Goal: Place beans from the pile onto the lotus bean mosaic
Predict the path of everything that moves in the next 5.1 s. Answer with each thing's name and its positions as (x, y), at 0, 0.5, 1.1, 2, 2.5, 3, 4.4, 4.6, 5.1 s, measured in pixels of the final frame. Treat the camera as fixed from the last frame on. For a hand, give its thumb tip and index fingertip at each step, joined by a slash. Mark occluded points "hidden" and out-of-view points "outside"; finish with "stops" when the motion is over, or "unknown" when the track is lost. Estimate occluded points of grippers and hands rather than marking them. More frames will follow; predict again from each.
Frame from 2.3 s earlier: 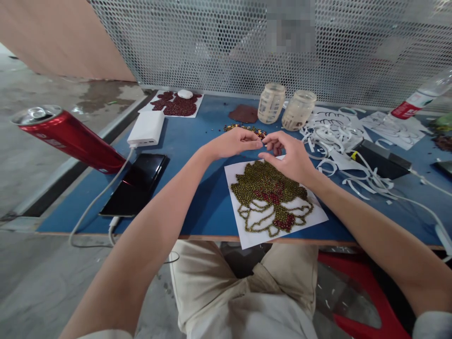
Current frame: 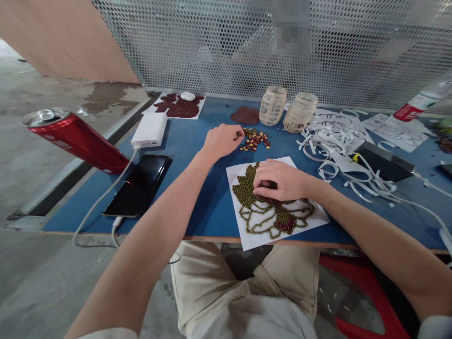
left hand: (240, 138)/(242, 139) (243, 144)/(244, 143) (263, 149)/(259, 155) (261, 145)/(259, 148) (260, 146)/(259, 149) (261, 145)/(259, 149) (260, 144)/(258, 148) (257, 144)/(254, 148) (246, 139)/(246, 143)
right hand: (253, 192)/(259, 194) (254, 189)/(255, 191) (262, 156)/(263, 150) (255, 200)/(257, 204) (255, 202)/(259, 205) (252, 202)/(259, 201) (245, 191)/(247, 180) (238, 210)/(230, 169) (234, 198)/(230, 169)

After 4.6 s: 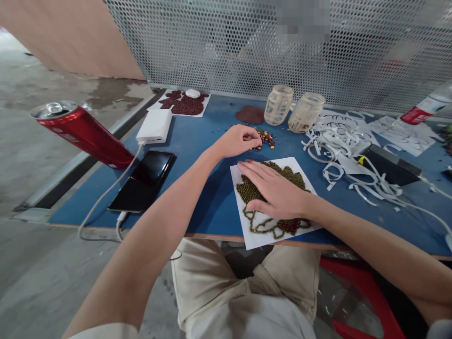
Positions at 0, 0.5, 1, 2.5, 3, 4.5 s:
translucent plastic jar: (307, 113) (307, 113) (307, 113) (307, 113) (305, 112) (296, 120)
left hand: (262, 143)/(259, 147) (251, 138)/(251, 142) (249, 140)/(251, 141) (259, 145)/(253, 131) (265, 158)/(254, 135) (247, 148)/(237, 126)
right hand: (242, 208)/(234, 168) (238, 196)/(234, 168) (237, 196)/(234, 169) (308, 115)/(301, 127) (292, 114)/(312, 95) (289, 135)/(284, 117)

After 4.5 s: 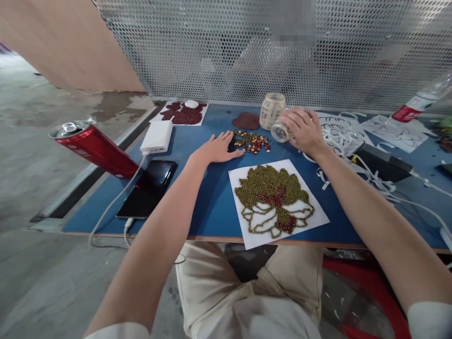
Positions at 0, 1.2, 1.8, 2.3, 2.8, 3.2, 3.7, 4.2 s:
translucent plastic jar: (290, 124) (285, 124) (281, 120) (278, 116) (277, 117) (268, 120) (277, 112) (280, 115)
left hand: (245, 153)/(234, 132) (258, 156)/(254, 140) (259, 156)/(254, 140) (259, 157)/(253, 139) (262, 157)/(257, 137) (262, 157)/(256, 140) (261, 156)/(257, 138) (273, 163)/(266, 144)
right hand: (284, 138)/(278, 122) (276, 132)/(266, 132) (273, 134)/(260, 131) (270, 132)/(257, 127) (270, 132)/(257, 130) (263, 135)/(251, 137) (268, 124)/(257, 125) (278, 126)/(263, 121)

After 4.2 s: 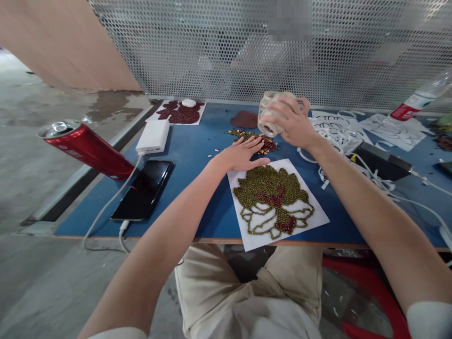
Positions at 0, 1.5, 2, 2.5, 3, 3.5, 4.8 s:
translucent plastic jar: (278, 114) (263, 113) (274, 107) (294, 107) (301, 116) stops
left hand: (272, 163)/(264, 143) (259, 158)/(250, 138) (259, 158)/(251, 137) (258, 158)/(251, 137) (256, 154)/(246, 135) (257, 152)/(256, 140) (220, 126)/(224, 125)
right hand: (277, 125)/(262, 120) (258, 130)/(244, 135) (275, 119)/(257, 112) (287, 124)/(293, 95) (290, 126)/(308, 103) (303, 102)/(335, 70) (243, 136)/(238, 139)

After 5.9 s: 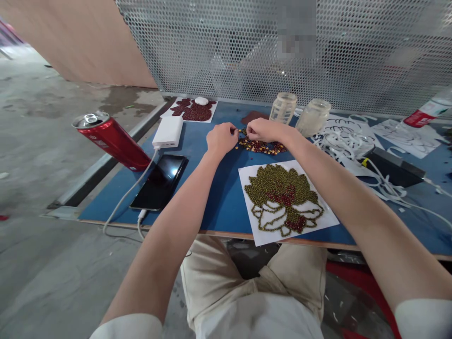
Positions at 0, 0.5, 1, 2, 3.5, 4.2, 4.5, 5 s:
left hand: (236, 132)/(236, 133) (241, 134)/(241, 135) (241, 135)/(241, 136) (243, 137)/(241, 139) (243, 137)/(241, 138) (248, 137)/(247, 139) (255, 142)/(253, 144) (255, 144)/(254, 146)
right hand: (251, 138)/(252, 141) (277, 149)/(279, 151) (286, 162)/(288, 163) (268, 196)/(270, 200) (269, 197)/(274, 205) (291, 148)/(288, 150) (287, 151)/(284, 152) (292, 145)/(290, 147)

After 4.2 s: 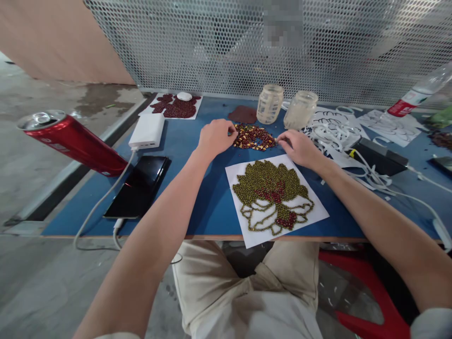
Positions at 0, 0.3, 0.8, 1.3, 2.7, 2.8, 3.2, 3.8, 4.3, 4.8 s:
left hand: (235, 134)/(235, 136) (242, 139)/(241, 141) (243, 141)/(242, 142) (243, 142)/(243, 143) stops
right hand: (280, 143)/(277, 146) (276, 146)/(273, 147) (281, 140)/(278, 143) (256, 198)/(261, 202) (278, 143)/(273, 143) (275, 145)/(268, 144) (271, 146)/(267, 147) (273, 147)/(272, 150) (272, 148)/(273, 150) (260, 184)/(264, 190)

